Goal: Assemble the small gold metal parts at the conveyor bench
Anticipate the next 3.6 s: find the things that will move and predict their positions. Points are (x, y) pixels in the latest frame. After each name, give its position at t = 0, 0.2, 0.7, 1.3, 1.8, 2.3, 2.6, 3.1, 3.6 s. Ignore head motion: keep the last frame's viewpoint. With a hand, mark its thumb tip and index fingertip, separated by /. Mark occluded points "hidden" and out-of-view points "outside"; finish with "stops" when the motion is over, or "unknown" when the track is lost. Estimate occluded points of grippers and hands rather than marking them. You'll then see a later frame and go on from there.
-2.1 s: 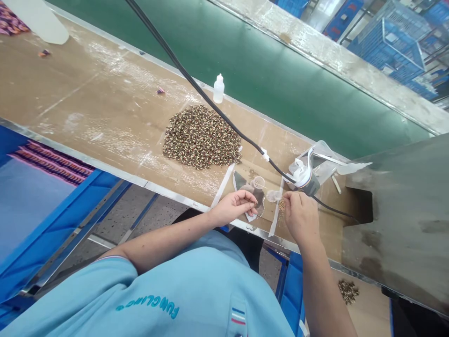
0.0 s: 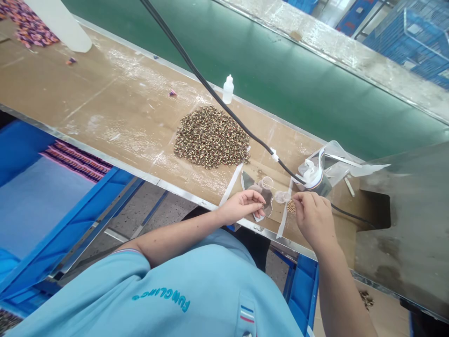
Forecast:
small gold metal cap: (264, 205) (265, 206) (268, 211) (268, 214) (266, 215) (268, 213) (267, 212) (266, 217) (265, 218)
tiny gold metal insert: (291, 198) (289, 205) (273, 211) (270, 213) (268, 214) (270, 213) (269, 212) (267, 218) (267, 220)
left hand: (267, 206)/(262, 204) (269, 208)/(263, 205) (270, 213)/(264, 208) (269, 214)/(265, 210) (270, 215)/(264, 210) (272, 214)/(263, 210) (271, 215)/(263, 211) (266, 221)/(264, 218) (264, 222)/(265, 219)
right hand: (294, 199)/(292, 203) (291, 206)/(289, 208) (278, 214)/(275, 218) (274, 214)/(272, 218) (272, 215)/(269, 218) (273, 224)/(270, 212) (271, 226)/(268, 214) (269, 224)/(268, 221) (270, 224)/(267, 222)

